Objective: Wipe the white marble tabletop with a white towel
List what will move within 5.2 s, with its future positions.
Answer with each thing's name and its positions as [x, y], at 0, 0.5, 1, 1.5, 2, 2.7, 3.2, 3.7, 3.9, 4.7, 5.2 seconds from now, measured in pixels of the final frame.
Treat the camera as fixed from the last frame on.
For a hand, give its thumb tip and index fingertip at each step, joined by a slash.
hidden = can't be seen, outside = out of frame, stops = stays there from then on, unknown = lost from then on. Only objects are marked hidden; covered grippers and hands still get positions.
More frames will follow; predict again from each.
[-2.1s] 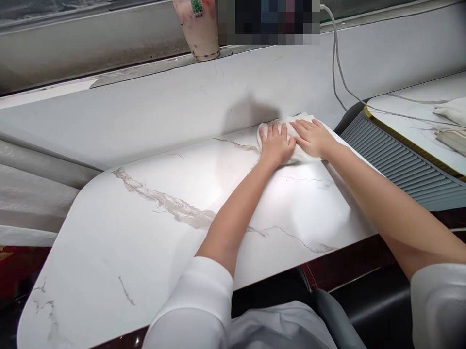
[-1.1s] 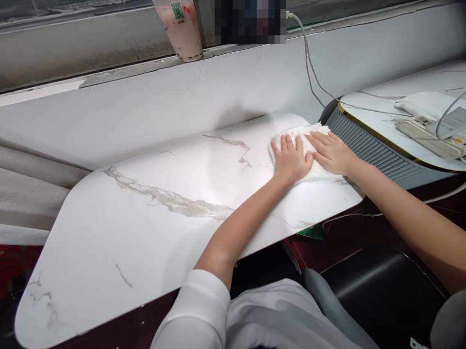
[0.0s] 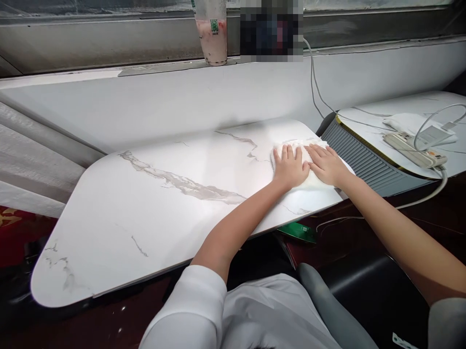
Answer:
white towel: [304, 164] [275, 134] [272, 135] [284, 177] [281, 198] [238, 146] [230, 142] [231, 165] [233, 187] [220, 201] [190, 155]
left hand: [305, 163]/[298, 148] [272, 129]/[268, 122] [269, 130]/[265, 122] [285, 175]/[278, 159] [281, 199]/[272, 178] [234, 143]/[231, 134] [226, 135]/[224, 128] [227, 160]/[224, 149] [227, 182]/[225, 169] [212, 199]/[209, 183] [181, 152]/[183, 143]
right hand: [307, 162]/[303, 147] [275, 130]/[272, 121] [271, 130]/[271, 122] [286, 176]/[282, 156] [282, 199]/[275, 174] [238, 144]/[236, 133] [229, 136]/[230, 126] [230, 163]/[228, 148] [231, 185]/[229, 166] [215, 202]/[212, 180] [186, 153]/[186, 140]

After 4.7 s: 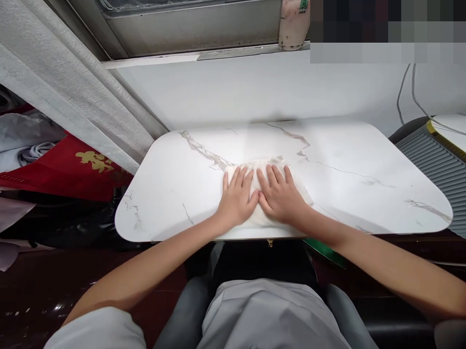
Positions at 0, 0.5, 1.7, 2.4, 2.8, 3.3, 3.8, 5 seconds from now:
white towel: [262, 193] [237, 143] [226, 180] [208, 206] [190, 156] [182, 142] [178, 148] [174, 202]
left hand: [255, 189]/[254, 173] [231, 138]/[233, 130] [220, 177]/[221, 163] [199, 204]/[197, 186] [183, 155]/[183, 145] [175, 139]/[177, 130] [172, 145]/[174, 135] [164, 198]/[167, 181]
right hand: [258, 192]/[258, 170] [236, 140]/[236, 127] [223, 180]/[223, 160] [202, 206]/[198, 183] [186, 156]/[185, 142] [176, 138]/[178, 127] [174, 146]/[176, 133] [165, 202]/[167, 178]

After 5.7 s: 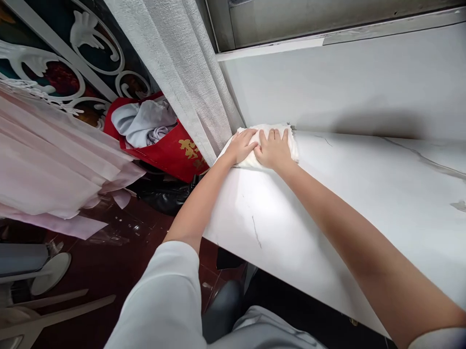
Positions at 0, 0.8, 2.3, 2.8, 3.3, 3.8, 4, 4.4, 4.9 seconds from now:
white towel: [259, 147] [267, 167] [315, 151] [317, 148] [326, 198] [371, 286] [371, 278] [370, 179] [378, 153]
left hand: [256, 142]/[258, 133] [262, 164]/[263, 151] [310, 143]/[312, 131] [312, 141]/[315, 129] [323, 189]/[321, 169] [362, 281]/[351, 238] [363, 274]/[351, 232] [369, 173]/[366, 155] [379, 137]/[376, 130]
right hand: [258, 145]/[262, 131] [266, 167]/[269, 149] [315, 146]/[315, 131] [319, 143]/[320, 128] [328, 194]/[327, 170] [368, 291]/[363, 246] [370, 282]/[363, 238] [374, 176]/[372, 155] [382, 144]/[374, 130]

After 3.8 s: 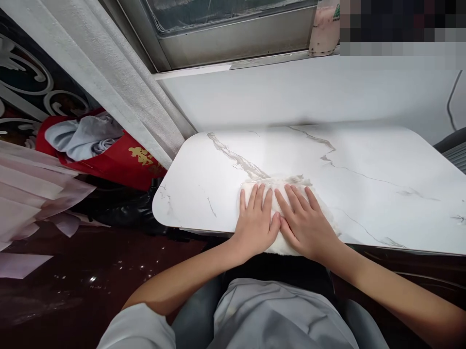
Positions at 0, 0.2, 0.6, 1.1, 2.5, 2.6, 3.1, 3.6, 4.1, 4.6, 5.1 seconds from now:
white towel: [282, 214] [283, 211] [283, 154] [287, 137] [325, 201] [324, 183] [324, 141] [326, 141] [357, 192] [377, 217] [368, 159]
left hand: [277, 213]/[271, 191] [279, 209]/[272, 188] [280, 150]/[279, 139] [283, 126]/[283, 122] [329, 196]/[323, 175] [327, 178]/[322, 162] [325, 131]/[321, 123] [327, 133]/[323, 125] [360, 189]/[350, 168] [381, 214]/[368, 187] [367, 151]/[363, 138]
right hand: [279, 217]/[275, 191] [281, 212]/[276, 188] [283, 151]/[282, 138] [285, 130]/[282, 123] [326, 199]/[323, 174] [326, 181]/[324, 161] [326, 133]/[322, 121] [329, 135]/[326, 124] [359, 192]/[355, 170] [377, 218]/[373, 186] [368, 153]/[368, 139]

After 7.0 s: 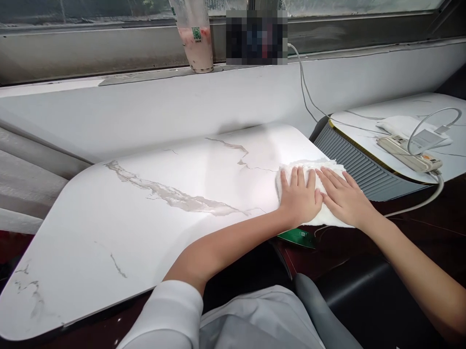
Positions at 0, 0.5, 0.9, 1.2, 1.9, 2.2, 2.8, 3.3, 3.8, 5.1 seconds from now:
white towel: [318, 193] [293, 143] [284, 133] [284, 136] [298, 193] [299, 197] [264, 152] [252, 141] [253, 165] [217, 154]
left hand: [318, 189]/[312, 171] [289, 139]/[287, 128] [280, 127]/[282, 119] [282, 132]/[281, 123] [300, 190]/[291, 171] [297, 195]/[290, 176] [259, 142]/[258, 136] [246, 132]/[248, 127] [248, 158]/[247, 148] [210, 149]/[210, 140]
right hand: [320, 192]/[315, 168] [293, 140]/[289, 128] [282, 126]/[281, 119] [285, 131]/[283, 123] [301, 191]/[295, 172] [299, 197]/[293, 176] [263, 149]/[262, 136] [251, 136]/[250, 126] [253, 163]/[252, 148] [215, 151]/[215, 138]

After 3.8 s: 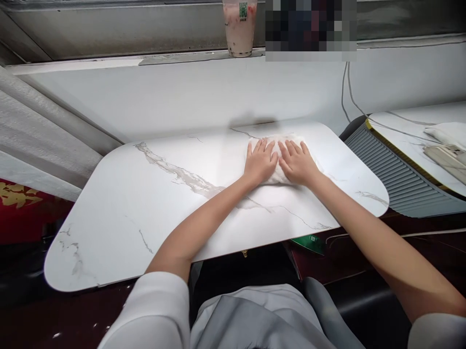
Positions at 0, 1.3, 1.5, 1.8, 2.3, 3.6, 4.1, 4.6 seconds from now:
white towel: [277, 161] [240, 146] [239, 142] [239, 142] [242, 179] [200, 156] [196, 145] [195, 163]
left hand: [275, 153]/[274, 143] [234, 140]/[235, 131] [232, 134]/[233, 127] [232, 135]/[233, 127] [236, 169]/[236, 155] [192, 152]/[193, 141] [187, 140]/[190, 132] [188, 159]/[189, 147]
right hand: [279, 159]/[278, 143] [239, 142]/[239, 130] [237, 137]/[237, 126] [238, 137]/[237, 126] [241, 173]/[242, 155] [195, 154]/[198, 140] [191, 142]/[193, 131] [192, 162]/[193, 146]

